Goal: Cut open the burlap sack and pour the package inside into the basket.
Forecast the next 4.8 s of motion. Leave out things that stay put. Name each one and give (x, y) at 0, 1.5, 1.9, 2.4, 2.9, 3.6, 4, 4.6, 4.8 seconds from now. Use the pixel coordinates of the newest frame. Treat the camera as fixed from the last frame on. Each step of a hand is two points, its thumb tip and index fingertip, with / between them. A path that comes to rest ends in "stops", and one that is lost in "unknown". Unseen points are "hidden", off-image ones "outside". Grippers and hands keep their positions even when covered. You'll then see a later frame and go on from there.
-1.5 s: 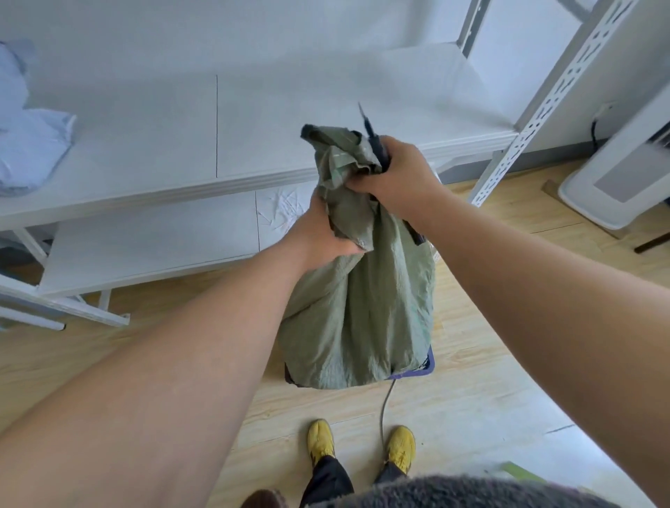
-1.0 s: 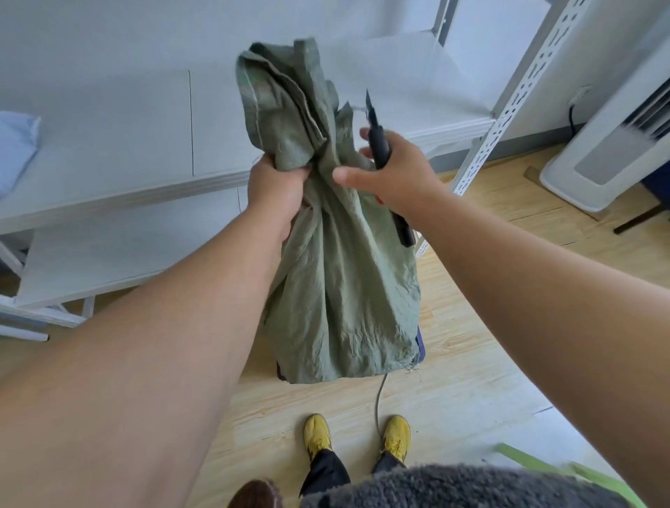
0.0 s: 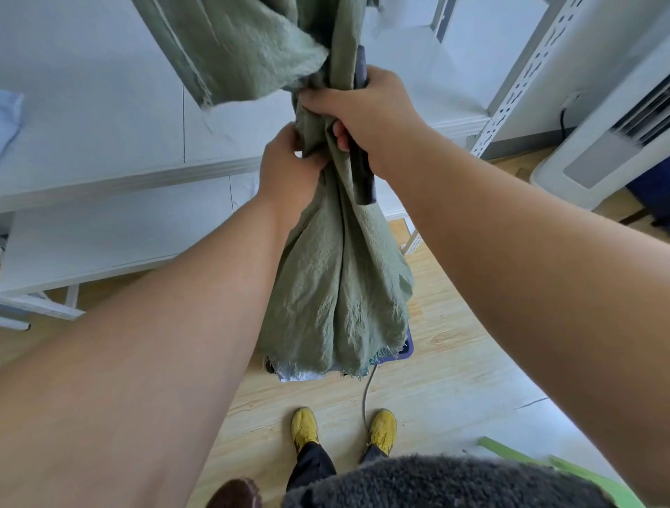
green woven sack: (330, 199) (332, 180) (318, 202) (319, 206) (312, 196) (300, 190) (304, 176) (296, 170) (288, 170)
black utility knife: (361, 131) (371, 163) (373, 198) (381, 219) (387, 192) (395, 190) (396, 177) (393, 189) (388, 192)
left hand: (329, 153)/(323, 140) (356, 217)/(321, 189) (317, 194)/(300, 189) (352, 241)/(323, 213) (328, 180)/(314, 177) (309, 175)/(297, 176) (319, 149)/(308, 144) (309, 144)/(292, 131) (308, 132)/(288, 119)
right hand: (305, 99)/(330, 103) (323, 145)/(345, 150) (322, 187)/(342, 174) (353, 212)/(363, 206) (349, 180)/(362, 172) (353, 177)/(360, 152) (354, 164)/(364, 140) (353, 172)/(357, 155) (343, 184)/(353, 155)

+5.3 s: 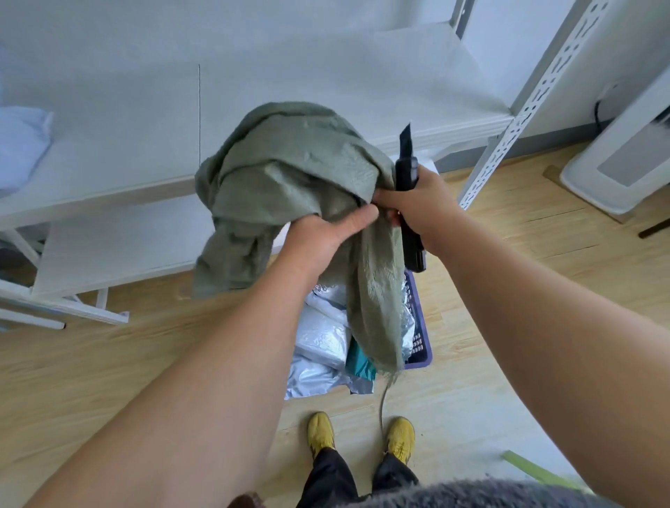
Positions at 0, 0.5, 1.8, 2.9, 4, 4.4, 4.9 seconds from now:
green woven sack: (304, 199) (327, 196) (312, 278) (286, 272) (311, 282) (303, 284) (295, 295)
black utility knife: (409, 201) (394, 176) (360, 251) (381, 346) (419, 274) (417, 277) (422, 280)
left hand: (381, 204)/(355, 203) (348, 162)/(322, 159) (353, 289)/(331, 263) (272, 275)/(274, 261) (282, 272)/(283, 265) (258, 270)/(243, 255) (247, 267)/(228, 254)
right hand: (374, 198)/(388, 187) (355, 170)/(368, 152) (326, 255)/(330, 246) (357, 315)/(350, 297) (397, 266)/(394, 264) (388, 278)/(398, 282) (393, 282)/(406, 287)

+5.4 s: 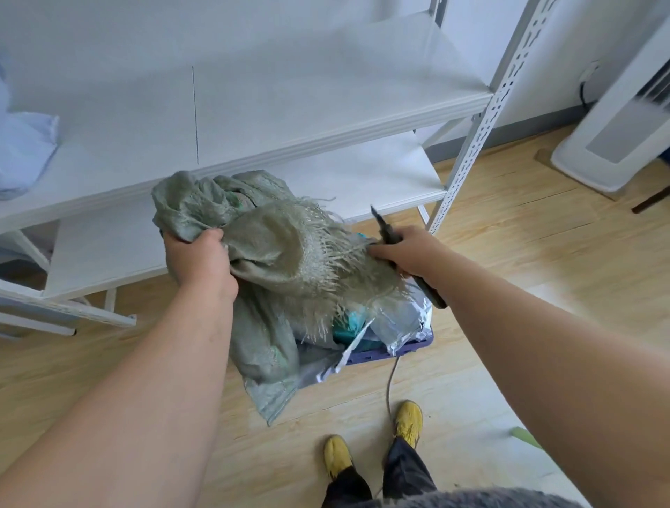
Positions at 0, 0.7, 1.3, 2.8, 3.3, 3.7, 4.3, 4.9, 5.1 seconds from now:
green woven sack: (272, 267) (261, 269) (270, 240) (301, 305) (293, 303) (286, 299) (291, 298) (281, 296) (285, 290)
black utility knife: (406, 258) (388, 227) (387, 257) (348, 260) (348, 269) (347, 230) (355, 236) (312, 152) (309, 147)
left hand: (218, 231)/(194, 215) (213, 228)/(206, 222) (223, 188)/(207, 173) (327, 254)/(324, 250) (283, 261)/(300, 249) (272, 269)/(280, 251) (275, 256)/(281, 240) (269, 251)/(286, 244) (271, 240)/(281, 227)
right hand: (367, 254)/(376, 254) (369, 226)/(375, 235) (364, 251)/(365, 250) (329, 256)/(327, 256) (319, 275)/(315, 263) (321, 221)/(328, 222) (344, 240)/(350, 244) (288, 158)/(293, 161) (291, 157)/(303, 159)

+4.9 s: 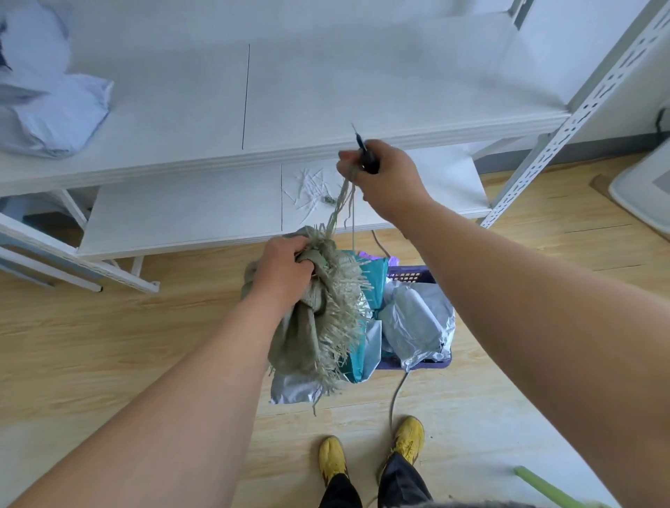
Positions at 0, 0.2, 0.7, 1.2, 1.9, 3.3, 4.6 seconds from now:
green woven sack: (312, 309) (317, 302) (320, 256) (314, 250) (295, 254) (290, 308) (248, 252)
black utility knife: (370, 161) (367, 155) (405, 278) (379, 310) (363, 324) (421, 264) (438, 151)
left hand: (306, 258)/(324, 252) (310, 247)/(321, 234) (307, 201)/(323, 182) (297, 188)/(314, 165) (264, 191)/(278, 166) (249, 255)/(255, 237) (159, 156)/(171, 144)
right hand: (343, 164)/(347, 167) (345, 163)/(358, 167) (386, 266)/(380, 263) (366, 300)/(363, 288) (346, 306)/(343, 301) (397, 256)/(398, 259) (398, 111)/(396, 127)

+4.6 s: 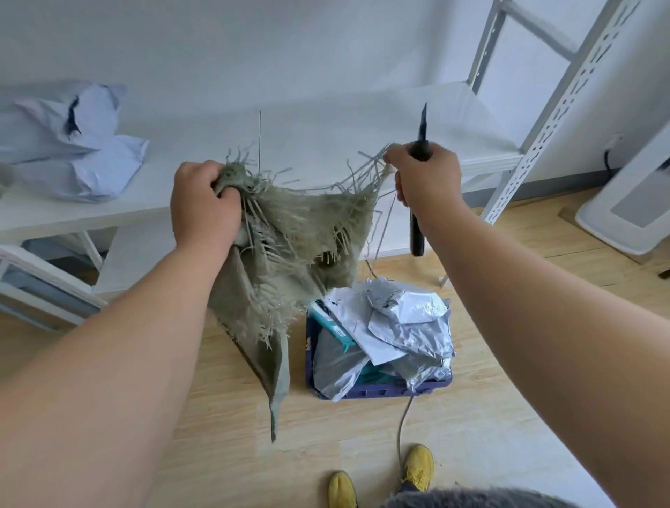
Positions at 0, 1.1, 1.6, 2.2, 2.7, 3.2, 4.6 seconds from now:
green woven sack: (285, 257) (313, 218) (307, 199) (301, 204) (335, 173) (354, 172) (294, 213)
black utility knife: (420, 178) (429, 120) (443, 116) (423, 168) (451, 199) (428, 242) (367, 200)
left hand: (222, 189)/(228, 180) (246, 130)/(263, 104) (211, 116)/(221, 80) (229, 119)/(243, 83) (262, 66)/(279, 27) (275, 82)/(294, 47) (238, 168)/(215, 161)
right hand: (391, 153)/(390, 164) (415, 106)/(403, 120) (431, 100)/(420, 112) (408, 129)/(405, 140) (452, 156)/(451, 153) (388, 213)/(404, 219) (346, 176)/(339, 173)

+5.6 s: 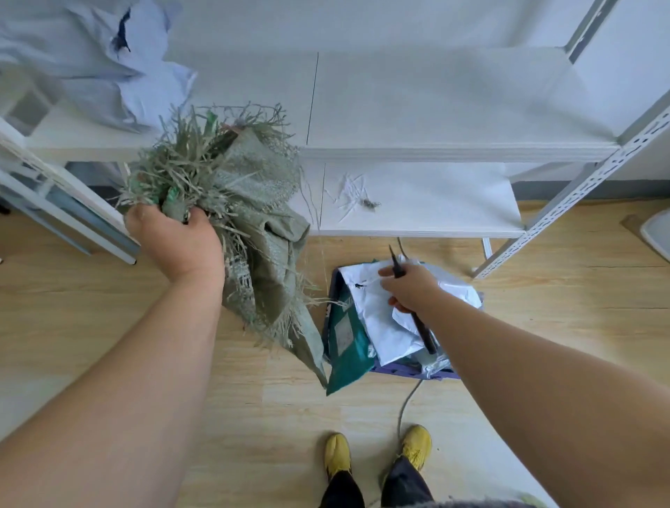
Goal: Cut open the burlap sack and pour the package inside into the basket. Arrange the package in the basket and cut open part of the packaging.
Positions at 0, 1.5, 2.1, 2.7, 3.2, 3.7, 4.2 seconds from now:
green woven sack: (246, 220) (138, 369) (168, 397) (343, 451) (586, 473) outside (654, 313)
black utility knife: (411, 299) (339, 341) (300, 352) (410, 380) (653, 402) outside outside
left hand: (185, 203)/(157, 199) (87, 378)/(55, 379) (136, 386)/(118, 379) (326, 390)/(321, 388) (589, 383)/(584, 386) (628, 329)/(608, 317) (581, 285)/(564, 267)
right hand: (386, 279)/(379, 273) (315, 335)/(311, 331) (272, 349)/(269, 341) (372, 365)/(365, 344) (606, 406)/(599, 383) outside outside/(642, 268)

